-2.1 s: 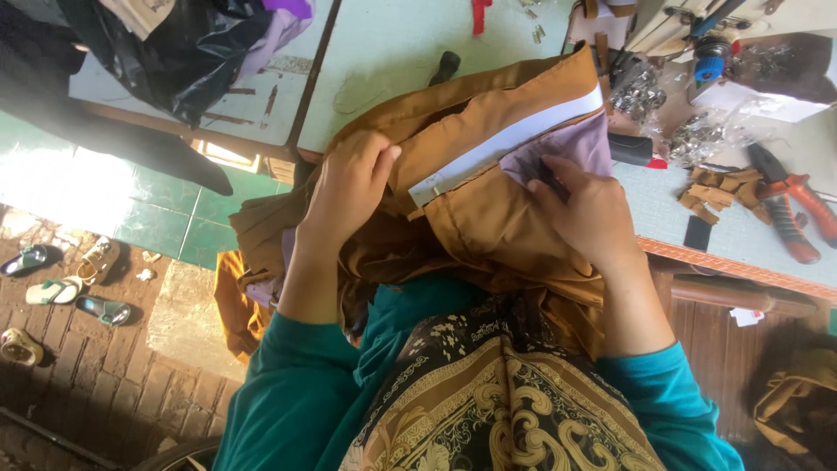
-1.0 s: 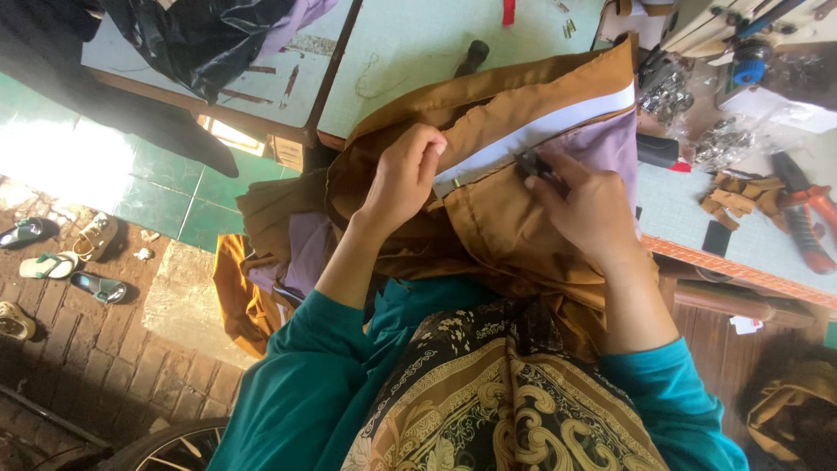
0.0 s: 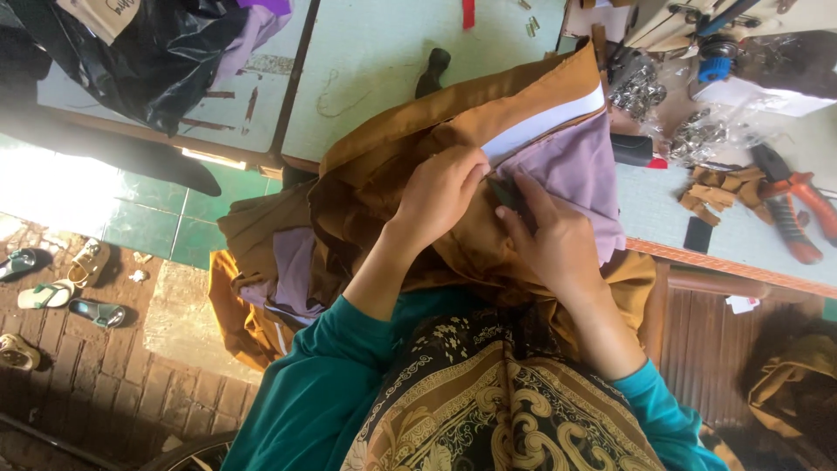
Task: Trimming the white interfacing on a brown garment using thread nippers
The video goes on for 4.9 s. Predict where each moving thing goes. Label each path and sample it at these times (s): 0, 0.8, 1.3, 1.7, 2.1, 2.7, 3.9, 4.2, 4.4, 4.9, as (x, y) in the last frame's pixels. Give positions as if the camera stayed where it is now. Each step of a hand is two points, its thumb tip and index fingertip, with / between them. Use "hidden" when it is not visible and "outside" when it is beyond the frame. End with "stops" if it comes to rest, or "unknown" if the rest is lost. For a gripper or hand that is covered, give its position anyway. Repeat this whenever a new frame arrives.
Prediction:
brown trousers with white waistband interfacing: (477, 194) (478, 193) (480, 195) (475, 199) (473, 199) (468, 196) (486, 204) (472, 221) (500, 237) (546, 275)
dark green thread nippers: (510, 196) (505, 186) (504, 191) (497, 199) (492, 197) (483, 202) (634, 185) (621, 204) (647, 243) (699, 242)
left hand: (484, 171)/(483, 171) (469, 169)/(473, 170) (481, 174)/(479, 172) (467, 200)/(466, 181) (464, 180)/(459, 188) (465, 185)/(462, 188) (546, 209)/(542, 208) (573, 251)/(569, 251) (479, 165)/(480, 129) (515, 245)/(510, 226)
right hand: (498, 211)/(514, 174) (496, 205)/(508, 173) (500, 210)/(520, 195) (490, 219)/(513, 199) (490, 217)/(507, 201) (475, 213)/(491, 205) (611, 184)/(629, 148) (582, 208)/(614, 161) (613, 248)/(627, 226) (695, 249)/(708, 205)

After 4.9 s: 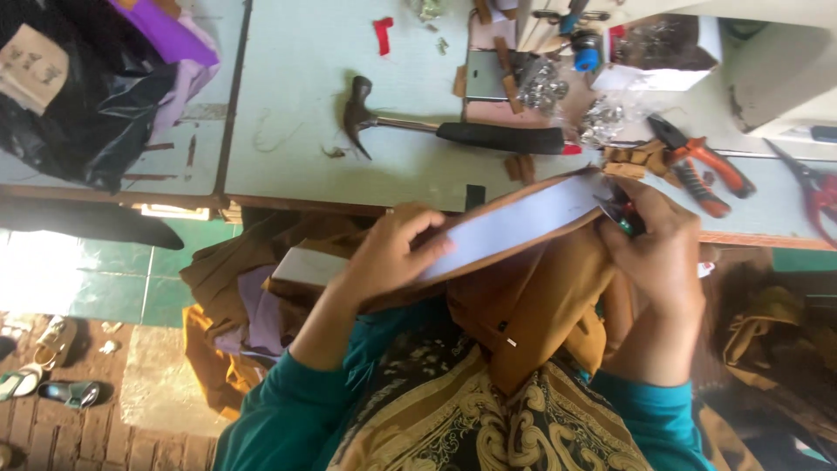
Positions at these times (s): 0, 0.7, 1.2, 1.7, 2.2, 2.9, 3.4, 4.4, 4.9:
brown trousers with white waistband interfacing: (490, 268) (465, 262) (472, 256) (470, 255) (465, 258) (450, 264) (453, 259) (458, 253) (472, 259)
dark green thread nippers: (619, 215) (523, 237) (586, 192) (567, 193) (577, 200) (497, 178) (544, 183) (556, 184) (588, 183)
left hand: (453, 243)/(449, 228) (483, 171)/(499, 153) (528, 184)/(528, 179) (524, 177)/(526, 177) (511, 157)/(502, 166) (498, 144)/(484, 146) (479, 150)/(470, 128) (492, 181)/(494, 182) (474, 189)/(463, 193)
right hand: (618, 221)/(618, 180) (541, 231)/(527, 213) (579, 198)/(577, 176) (566, 190)/(567, 186) (560, 198)/(561, 197) (487, 185)/(499, 178) (532, 190)/(549, 183) (539, 186)/(552, 184) (574, 190)/(575, 187)

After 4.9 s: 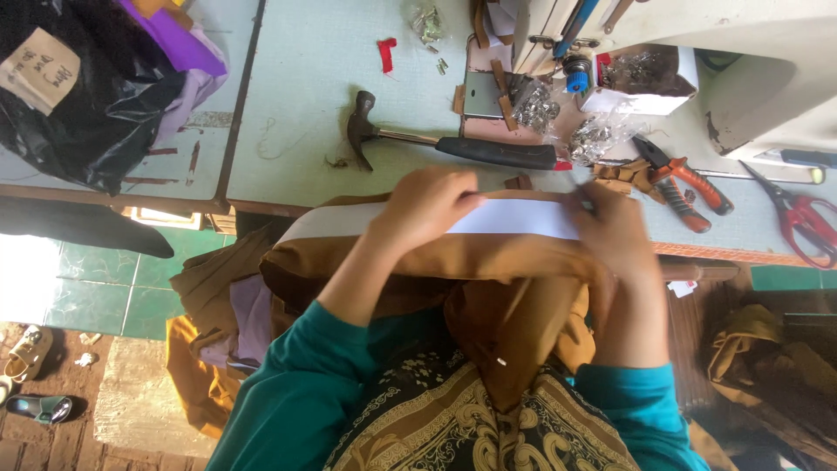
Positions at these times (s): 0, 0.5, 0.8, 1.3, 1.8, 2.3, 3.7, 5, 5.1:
dark green thread nippers: (582, 199) (544, 201) (572, 196) (610, 192) (606, 206) (583, 187) (520, 200) (556, 209) (580, 203)
left hand: (476, 200)/(464, 204) (491, 204)/(483, 204) (502, 210)/(499, 217) (451, 229)/(439, 229) (447, 183)/(420, 203) (429, 149)/(418, 165) (433, 132)/(421, 152) (433, 217)/(424, 221) (454, 211)/(450, 217)
right hand: (568, 205)/(569, 202) (525, 209)/(533, 184) (536, 206)/(516, 179) (583, 202)/(588, 199) (580, 207)/(590, 202) (556, 205)/(588, 164) (511, 210)/(539, 210) (532, 209)/(546, 213) (559, 209)/(600, 227)

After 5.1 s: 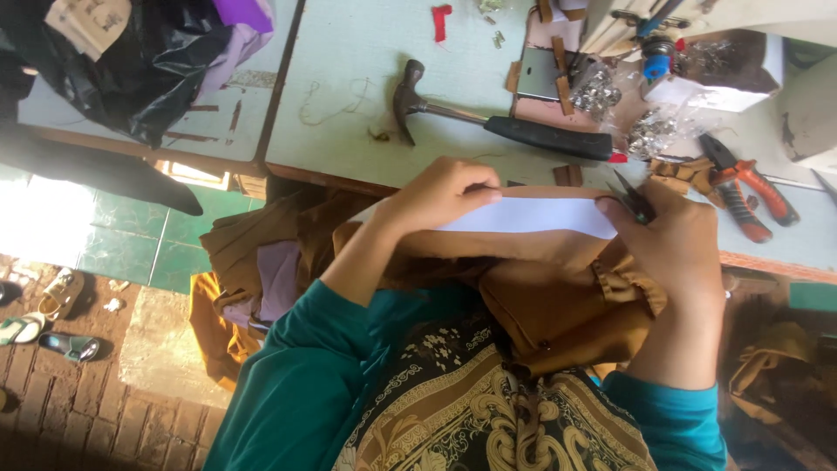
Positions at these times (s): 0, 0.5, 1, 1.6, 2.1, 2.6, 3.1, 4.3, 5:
brown trousers with white waistband interfacing: (504, 262) (506, 260) (500, 258) (520, 267) (523, 244) (526, 247) (532, 256) (523, 252) (525, 253)
dark green thread nippers: (632, 199) (519, 184) (517, 179) (655, 206) (672, 208) (683, 207) (678, 228) (637, 182) (574, 173)
left hand: (496, 195)/(491, 201) (489, 168)/(486, 171) (463, 142)/(467, 140) (473, 232)/(462, 227) (456, 160)/(449, 179) (490, 184)/(493, 138) (517, 192)/(513, 176) (514, 165)/(518, 162) (533, 158)/(534, 166)
right hand: (607, 203)/(650, 226) (516, 203)/(542, 192) (503, 191)/(528, 182) (621, 204)/(675, 230) (652, 180)/(673, 195) (664, 191)/(688, 207) (657, 210)/(671, 213) (615, 177)/(645, 167) (568, 179)/(590, 192)

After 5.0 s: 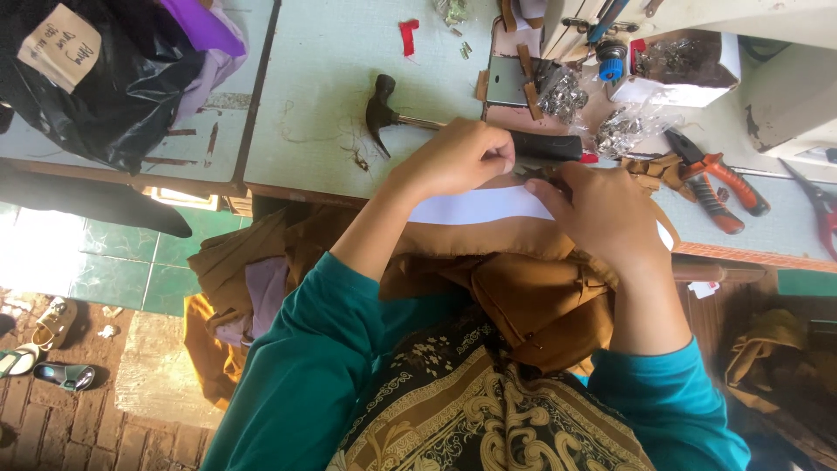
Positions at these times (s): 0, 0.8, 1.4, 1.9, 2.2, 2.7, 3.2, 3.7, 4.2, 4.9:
brown trousers with white waistband interfacing: (504, 258) (498, 260) (496, 261) (495, 261) (495, 261) (500, 261) (507, 254) (501, 258) (506, 252) (468, 235)
dark green thread nippers: (547, 177) (535, 188) (534, 188) (516, 195) (505, 195) (589, 173) (585, 178) (581, 222) (643, 199) (622, 246)
left hand: (504, 164)/(506, 172) (490, 203)/(490, 180) (488, 203)/(499, 144) (490, 205)/(501, 137) (494, 205)/(501, 136) (490, 184)/(495, 178) (415, 172)/(408, 148) (426, 196)/(435, 188) (429, 155)/(394, 176) (332, 83)/(315, 117)
right hand: (541, 183)/(564, 194) (527, 195)/(550, 195) (521, 198)/(539, 189) (508, 201)/(526, 197) (502, 205)/(520, 196) (564, 189)/(574, 164) (577, 183)/(584, 189) (530, 258)/(558, 187) (601, 211)/(615, 218) (560, 259)/(616, 208)

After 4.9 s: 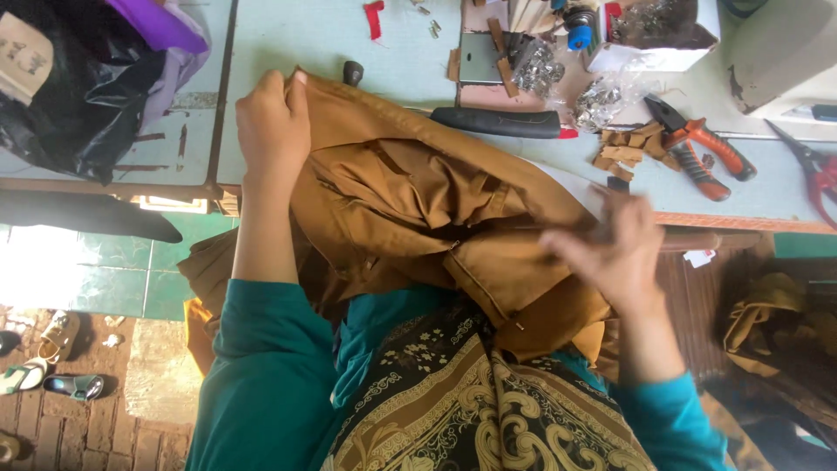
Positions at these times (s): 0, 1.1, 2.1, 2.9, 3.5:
dark green thread nippers: (605, 222) (613, 166) (613, 239) (601, 183) (530, 208)
left hand: (298, 75)/(283, 112) (420, 135)/(391, 149) (499, 186)/(496, 153) (489, 237)/(493, 201) (455, 231)/(437, 189)
right hand: (544, 240)/(598, 184) (587, 160)/(600, 166) (584, 222)/(624, 195) (570, 171)/(604, 143) (509, 205)/(516, 206)

